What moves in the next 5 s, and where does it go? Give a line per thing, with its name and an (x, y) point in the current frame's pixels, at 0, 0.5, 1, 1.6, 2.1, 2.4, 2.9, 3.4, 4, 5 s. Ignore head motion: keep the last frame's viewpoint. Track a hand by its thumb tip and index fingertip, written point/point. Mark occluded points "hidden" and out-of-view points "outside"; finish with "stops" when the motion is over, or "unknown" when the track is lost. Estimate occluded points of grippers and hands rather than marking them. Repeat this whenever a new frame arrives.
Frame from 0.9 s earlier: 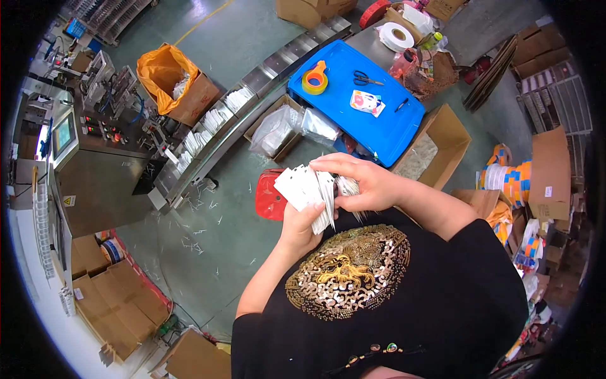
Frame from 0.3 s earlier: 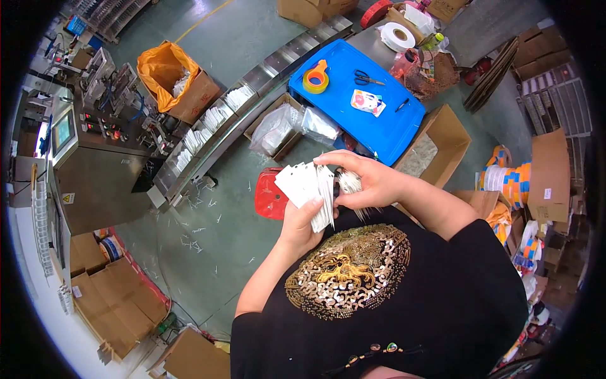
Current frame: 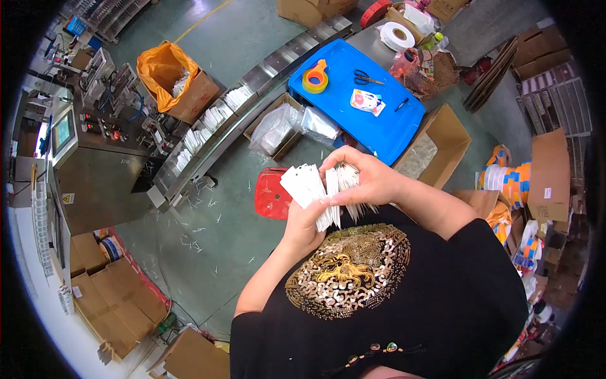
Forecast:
stack of white packets: (309, 191) (305, 192) (308, 194) (302, 192) (303, 196) (294, 193) (301, 194) (304, 195) hidden (311, 197)
fanned bunch of white packets: (347, 185) (357, 222) (347, 188) (345, 188) (341, 190) (350, 198) stops
left hand: (327, 197)/(324, 174) (323, 200)/(317, 182) (326, 204)/(326, 188) (316, 198)/(319, 181) (317, 200)/(315, 182) (312, 198)/(307, 183) (317, 203)/(314, 183) (322, 204)/(321, 181) unknown
right hand: (338, 201)/(325, 168) (350, 227)/(343, 217) (343, 193)/(317, 166) (335, 193)/(318, 168) (329, 197)/(324, 177) (342, 196)/(341, 185) (341, 198)/(331, 184) (339, 199)/(312, 168) (337, 197)/(332, 178) (342, 202)/(314, 172)

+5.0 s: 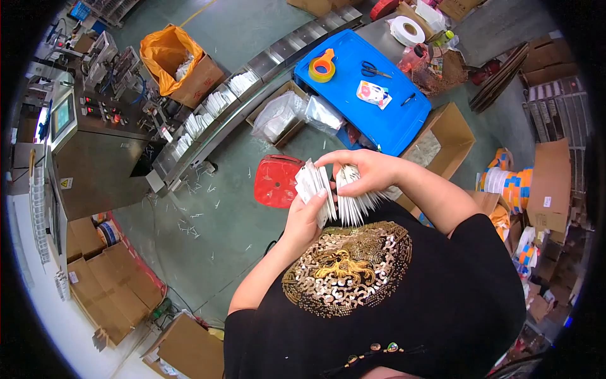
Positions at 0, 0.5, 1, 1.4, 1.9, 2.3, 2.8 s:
stack of white packets: (313, 188) (311, 188) (306, 187) (304, 188) (299, 184) (320, 187) (321, 193)
fanned bunch of white packets: (353, 193) (348, 193) (347, 193) (339, 195) (347, 194) (353, 189) (354, 196)
left hand: (324, 192)/(325, 174) (322, 191)/(326, 182) (312, 188)/(323, 178) (322, 195)/(321, 177) (317, 190)/(315, 173) (325, 196)/(329, 170) (324, 199)/(333, 175)
right hand: (345, 195)/(318, 162) (343, 193)/(311, 164) (339, 195)/(315, 169) (332, 195)/(318, 173) (340, 188)/(338, 178) (346, 183)/(324, 160) (346, 193)/(320, 168)

